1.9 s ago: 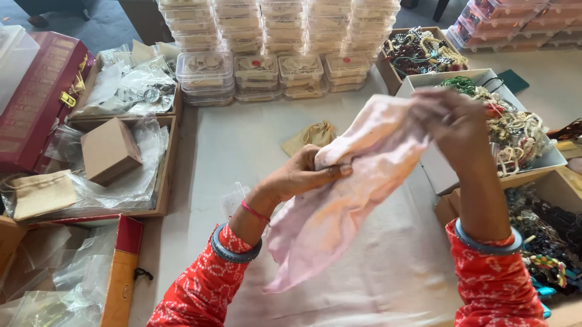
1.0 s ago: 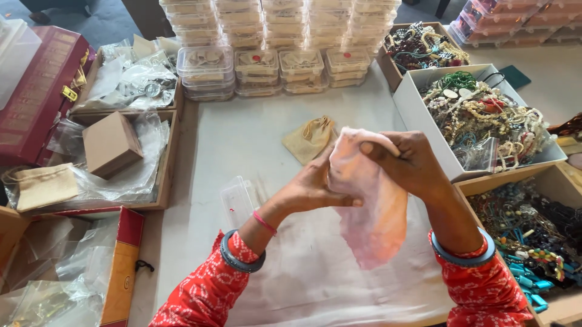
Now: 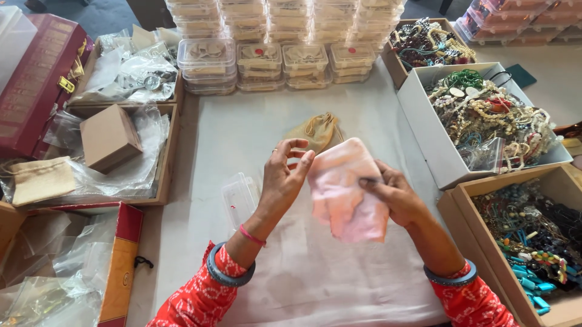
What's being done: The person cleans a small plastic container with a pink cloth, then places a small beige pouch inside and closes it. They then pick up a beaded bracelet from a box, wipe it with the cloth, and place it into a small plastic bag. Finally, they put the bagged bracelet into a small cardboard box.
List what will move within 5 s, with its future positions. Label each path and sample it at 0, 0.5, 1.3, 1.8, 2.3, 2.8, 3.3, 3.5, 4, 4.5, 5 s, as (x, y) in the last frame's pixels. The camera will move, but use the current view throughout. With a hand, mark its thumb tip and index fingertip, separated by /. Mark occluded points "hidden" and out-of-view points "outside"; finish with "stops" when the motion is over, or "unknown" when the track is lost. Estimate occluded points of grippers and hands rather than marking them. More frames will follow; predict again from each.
pink cloth: (348, 189) (344, 204) (356, 200) (323, 206) (311, 162) (287, 169) (292, 162) (304, 163) (300, 159) hidden hidden
small clear plastic container: (241, 200) (241, 200) (241, 200) (238, 208) (280, 184) (284, 176) (282, 164) (286, 168) (274, 167) (282, 162) (284, 166)
left hand: (311, 153)/(306, 144) (322, 194)/(314, 172) (235, 186)/(227, 167) (266, 233)/(227, 184) (263, 162)/(274, 151) (268, 166)/(292, 158) (278, 170)/(284, 151) (292, 176)/(291, 154) (270, 163)/(271, 143) (281, 172)/(282, 151) (282, 175)/(287, 154)
right hand: (360, 181)/(352, 165) (356, 233)/(345, 217) (374, 206)/(387, 174) (342, 228)/(327, 206) (323, 180)/(317, 166) (299, 183)/(286, 163) (302, 183)/(296, 162) (313, 174)/(307, 157) (315, 175)/(305, 160) (289, 203)/(279, 194) (298, 191)/(295, 168)

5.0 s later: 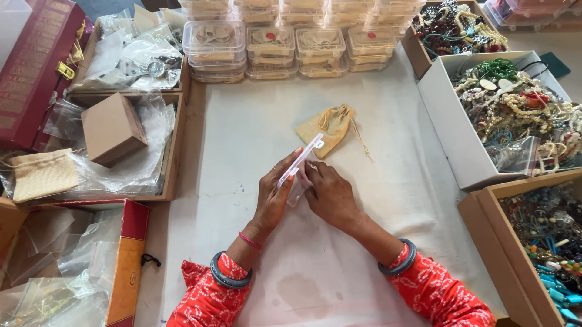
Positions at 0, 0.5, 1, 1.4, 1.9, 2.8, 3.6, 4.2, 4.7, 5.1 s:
pink cloth: hidden hidden hidden (296, 203) (297, 177) (307, 170) (299, 173) (300, 193) (300, 185) (312, 174)
small clear plastic container: (300, 168) (303, 170) (310, 174) (299, 166) (295, 167) (303, 165) (285, 164) (281, 163) (275, 160) (267, 167)
left hand: (294, 173)/(299, 150) (298, 179)/(301, 152) (301, 185)/(310, 157) (290, 175)/(297, 155) (286, 174)/(298, 162) (294, 167)/(302, 159) (271, 161)/(285, 152) (272, 164)/(285, 151) (260, 159)/(270, 142) (238, 159)/(257, 145)
right hand: (309, 187)/(306, 164) (298, 209)/(287, 201) (318, 185)/(310, 177) (305, 207)/(290, 195) (307, 190)/(302, 166) (314, 188)/(303, 177) (311, 190)/(297, 171) (304, 196)/(298, 173) (315, 190)/(300, 177) (311, 183)/(309, 163)

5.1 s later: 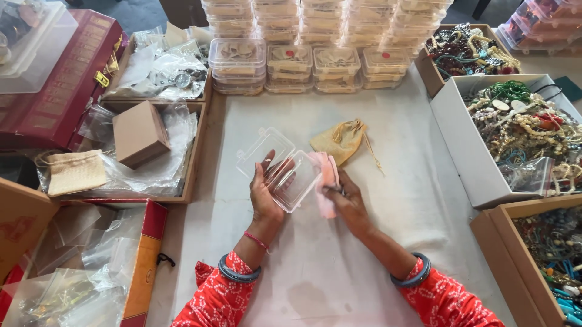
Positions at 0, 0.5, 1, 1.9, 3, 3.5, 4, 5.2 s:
pink cloth: (326, 182) (329, 186) (317, 209) (318, 235) (404, 171) (428, 175) stops
small clear plastic container: (284, 173) (281, 171) (322, 204) (319, 175) (299, 178) (298, 175) (286, 175) (286, 175)
beige drawstring pouch: (338, 141) (338, 141) (338, 141) (338, 141) (338, 141) (338, 141) (333, 145) (295, 178)
left hand: (256, 164)/(274, 152) (254, 162)/(271, 150) (305, 176)/(324, 166) (312, 183)/(317, 165) (277, 159)/(278, 149) (280, 161)/(266, 145) (294, 185)/(272, 157) (272, 185)/(277, 157)
right hand: (324, 190)/(324, 171) (330, 196)/(325, 185) (321, 213)/(311, 200) (310, 217)/(303, 208) (403, 171)/(405, 160) (334, 188)/(332, 173) (354, 135)/(377, 117) (311, 166)/(319, 151)

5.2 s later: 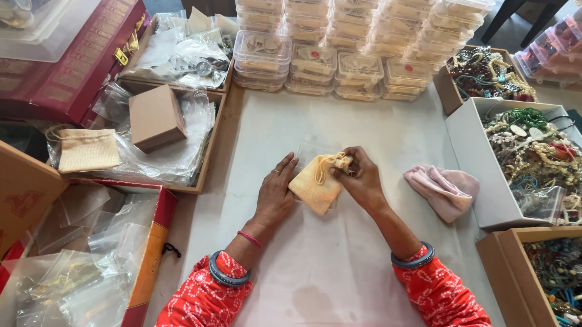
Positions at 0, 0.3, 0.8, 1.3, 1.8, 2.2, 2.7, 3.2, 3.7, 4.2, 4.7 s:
left hand: (287, 186)/(295, 158) (283, 166)/(286, 156) (320, 201)/(303, 160) (306, 197)/(305, 165) (304, 199)/(307, 183) (301, 195)/(304, 187) (322, 206)/(320, 193) (323, 204)/(320, 184) (322, 206)/(321, 192) (320, 204)/(318, 185) (301, 195)/(302, 189)
right hand: (329, 171)/(339, 157) (333, 169)/(344, 163) (338, 172)/(340, 165) (331, 177)/(335, 174) (322, 200)/(326, 186) (329, 206)/(327, 173) (335, 192)/(332, 177) (349, 198)/(345, 183) (313, 177)/(307, 163) (329, 194)/(322, 182) (321, 201)/(323, 182)

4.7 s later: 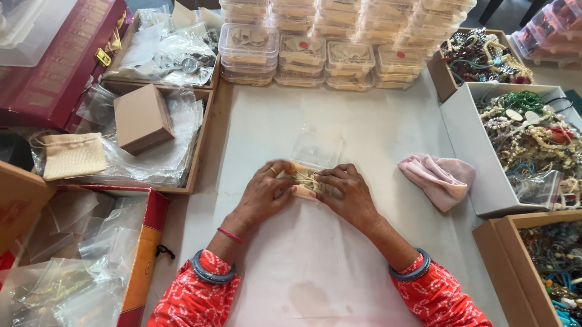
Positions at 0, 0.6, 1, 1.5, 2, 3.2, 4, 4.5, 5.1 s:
small clear plastic container: (315, 170) (315, 170) (315, 170) (315, 170) (318, 173) (336, 161) (331, 160) stops
beige drawstring pouch: (307, 180) (306, 181) (306, 180) (306, 182) (317, 180) (339, 163) (331, 162) stops
left hand: (294, 191)/(295, 184) (286, 186)/(294, 177) (291, 187)/(296, 174) (292, 182)/(293, 168) (314, 204)/(314, 177) (329, 176)/(340, 157) (321, 172)/(315, 159) (326, 174)/(337, 153) (330, 181)/(334, 161)
right hand: (314, 196)/(316, 177) (316, 193)/(317, 180) (317, 192)/(319, 179) (317, 193)/(319, 179) (323, 190)/(328, 167) (361, 153)/(355, 145) (356, 163)/(356, 156) (347, 169)/(343, 157) (361, 162)/(363, 142)

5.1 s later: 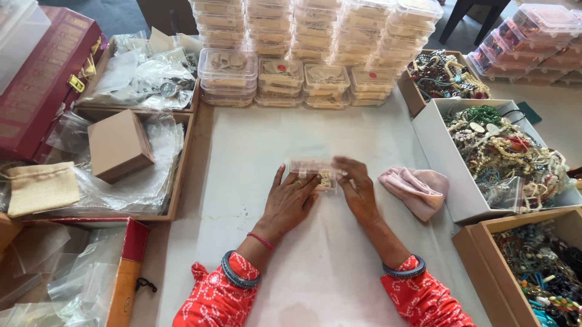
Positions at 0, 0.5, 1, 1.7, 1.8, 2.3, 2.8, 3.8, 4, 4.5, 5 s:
left hand: (314, 196)/(317, 176) (292, 190)/(292, 185) (289, 182)/(287, 169) (288, 190)/(292, 169) (287, 189)/(293, 167) (287, 186)/(293, 167) (297, 190)/(294, 171) (297, 185)/(293, 173) stops
right hand: (343, 175)/(343, 156) (339, 178)/(333, 169) (329, 179)/(331, 171) (328, 180)/(330, 167) (328, 181)/(329, 167) (327, 182)/(327, 170) (327, 182)/(328, 170) (327, 191)/(326, 171) (327, 191)/(327, 172) (339, 175)/(340, 165) (338, 176)/(341, 162)

